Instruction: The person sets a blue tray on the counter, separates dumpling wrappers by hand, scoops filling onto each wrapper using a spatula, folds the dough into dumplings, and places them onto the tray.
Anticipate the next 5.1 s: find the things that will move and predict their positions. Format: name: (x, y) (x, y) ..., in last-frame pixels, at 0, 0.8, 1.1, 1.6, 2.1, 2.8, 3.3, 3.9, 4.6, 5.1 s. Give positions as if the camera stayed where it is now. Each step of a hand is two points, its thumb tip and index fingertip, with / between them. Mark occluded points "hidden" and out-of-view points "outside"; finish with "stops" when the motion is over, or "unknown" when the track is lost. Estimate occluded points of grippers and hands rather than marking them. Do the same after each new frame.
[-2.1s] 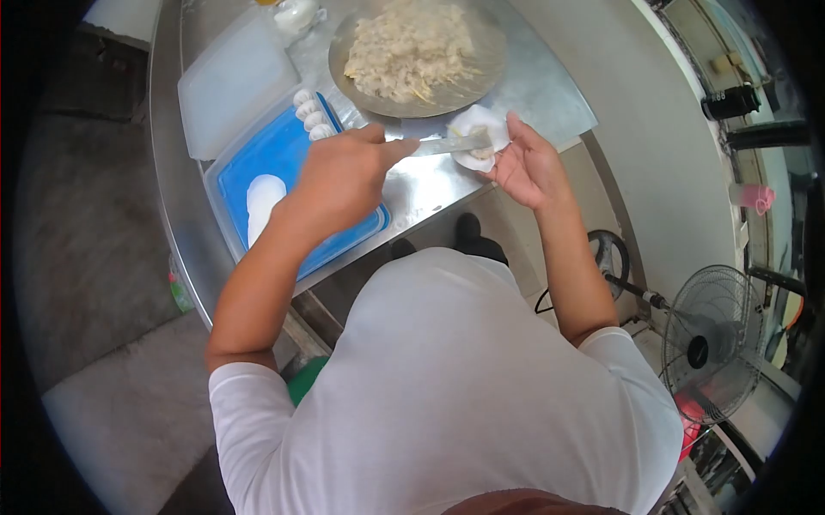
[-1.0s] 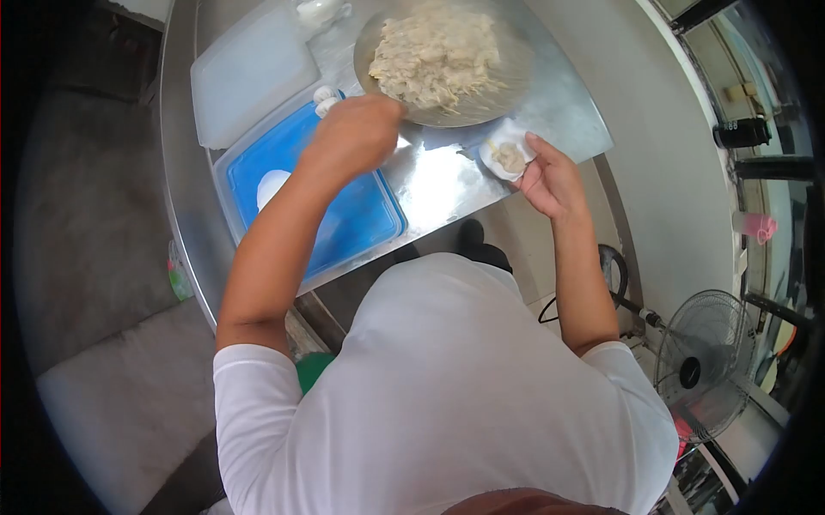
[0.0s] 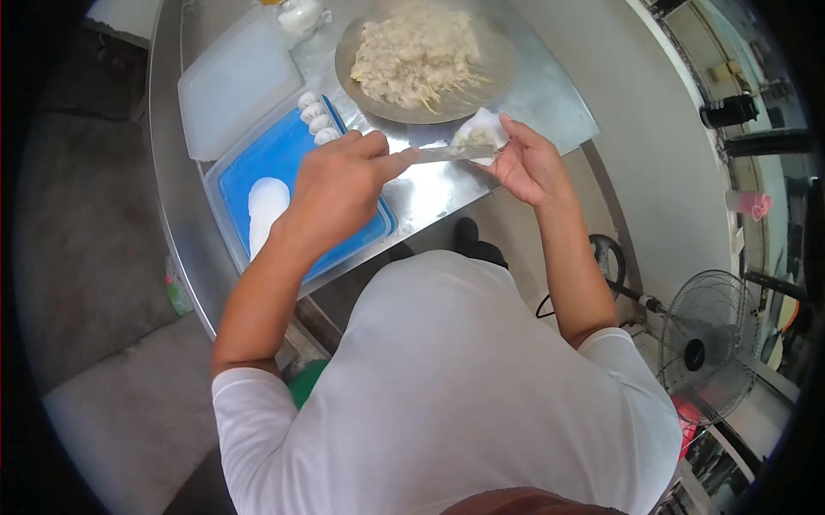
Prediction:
flat metal spatula: (438, 154) (398, 146) (365, 107) (363, 97) stops
white dumpling wrapper with filling: (481, 136) (489, 133) (457, 139) (401, 139) (322, 218) (294, 236) (277, 238) (281, 239) (283, 232) (305, 218)
left hand: (371, 169)/(410, 146) (361, 177)/(381, 156) (404, 108)/(400, 97) (361, 149)/(378, 129) (362, 230)/(328, 173) (319, 238)/(301, 201) (295, 247)/(280, 213) (293, 245)/(272, 215) (291, 245)/(268, 210) (313, 228)/(298, 204)
right hand: (507, 112)/(478, 111) (514, 113)/(486, 107) (482, 107)/(451, 104) (413, 171)/(407, 120) (347, 230)/(340, 150) (328, 221)/(323, 197) (321, 232)/(307, 219) (313, 238)/(300, 222) (300, 237)/(297, 223) (315, 224)/(312, 206)

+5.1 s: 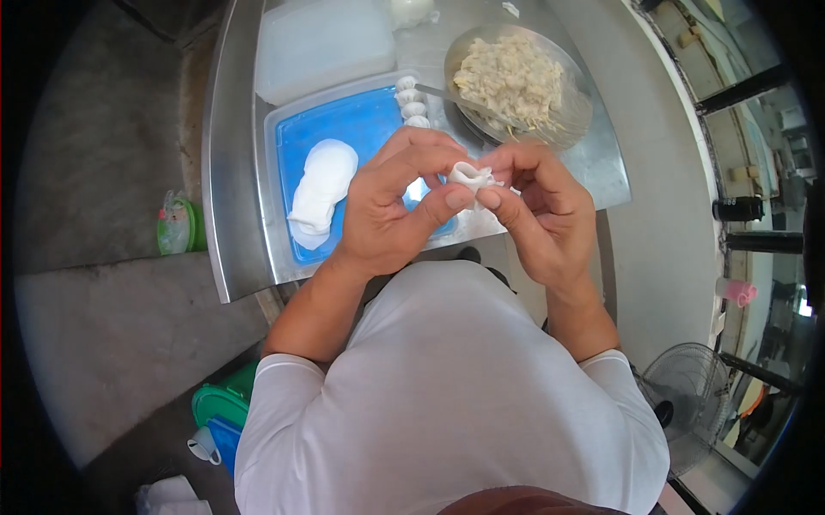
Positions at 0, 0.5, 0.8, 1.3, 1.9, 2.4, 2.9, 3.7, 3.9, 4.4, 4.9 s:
white dumpling wrapper with filling: (470, 180) (519, 176) (535, 168) (472, 175) (371, 181) (404, 172) (419, 160) (421, 141) stops
left hand: (468, 192)/(467, 165) (509, 174)/(511, 153) (528, 172)/(529, 150) (472, 183)/(467, 165) (360, 176)/(387, 175) (391, 173)/(405, 148) (424, 167)/(422, 138) (422, 147)/(413, 112) (410, 143)/(391, 110) (297, 184)/(289, 159) (290, 189)/(284, 153)
right hand: (492, 188)/(492, 171) (533, 176)/(531, 160) (545, 159)/(541, 152) (481, 165)/(481, 160) (387, 190)/(387, 173) (424, 163)/(423, 173) (443, 148)/(446, 171) (455, 171)/(464, 164) (443, 149)/(457, 124) (375, 132)/(381, 109) (322, 158)/(317, 147)

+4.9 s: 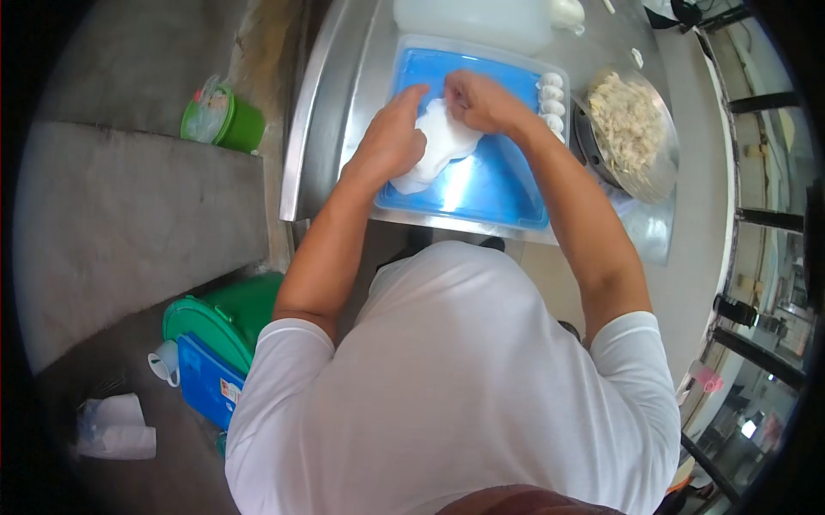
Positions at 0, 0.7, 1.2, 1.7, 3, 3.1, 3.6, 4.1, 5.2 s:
flat metal spatula: (586, 113) (586, 113) (586, 113) (586, 113) (586, 113) (586, 113) (586, 113) (586, 113) (616, 150)
round white dumpling wrapper: hidden hidden hidden hidden (541, 142) (574, 151) (626, 234) (663, 230) (638, 237)
stack of white dumpling wrappers: (437, 142) (455, 139) (457, 150) (454, 148) (466, 150) (467, 149) (525, 155) (590, 166) (590, 166)
left hand: (412, 123)/(422, 83) (454, 140)/(465, 117) (449, 146)/(458, 123) (449, 144)/(464, 123) (438, 145)/(456, 123) (445, 140)/(454, 113) (605, 133)/(617, 122) (663, 226)/(661, 215) (619, 145)/(628, 144)
right hand: (453, 107)/(449, 92) (473, 122)/(486, 114) (467, 136)/(478, 128) (473, 144)/(481, 130) (552, 128)/(540, 118) (593, 140)/(577, 126) (644, 225)/(629, 214) (682, 228)/(670, 211) (660, 230)/(645, 218)

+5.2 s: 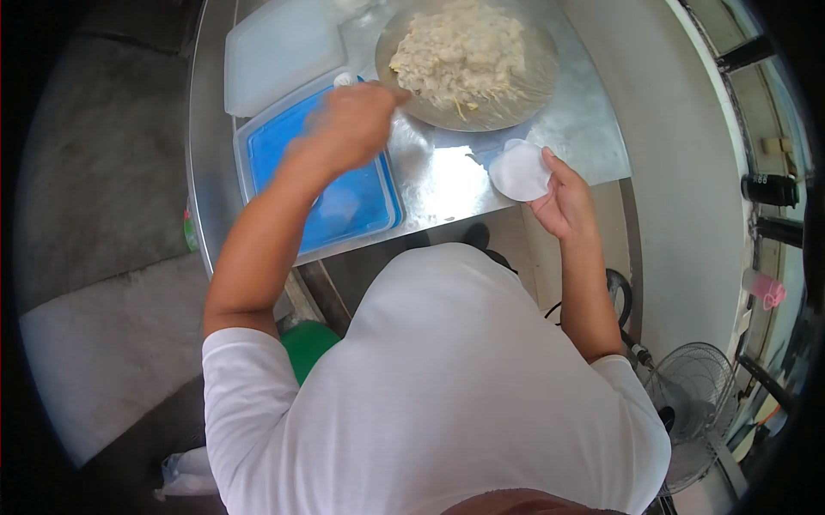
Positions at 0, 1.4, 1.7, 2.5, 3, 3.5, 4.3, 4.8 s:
flat metal spatula: (415, 100) (432, 118) (426, 114) (476, 141) (471, 154) (435, 119) (388, 91) (388, 91)
round white dumpling wrapper: (521, 171) (511, 154) (512, 154) (519, 155) (521, 155) (523, 160) (435, 173) (357, 216)
left hand: (368, 111)/(402, 91) (380, 122)/(405, 106) (375, 122)/(405, 106) (417, 152)/(451, 135) (413, 160)/(446, 145) (391, 130)/(412, 117) (406, 158)/(422, 151) (335, 202)/(356, 190)
right hand: (548, 145)/(521, 143) (537, 133)/(511, 127) (537, 135)/(511, 130) (552, 132)/(519, 127) (557, 135)/(519, 130) (547, 141)/(522, 135) (466, 203)/(433, 148) (368, 247)/(350, 195)

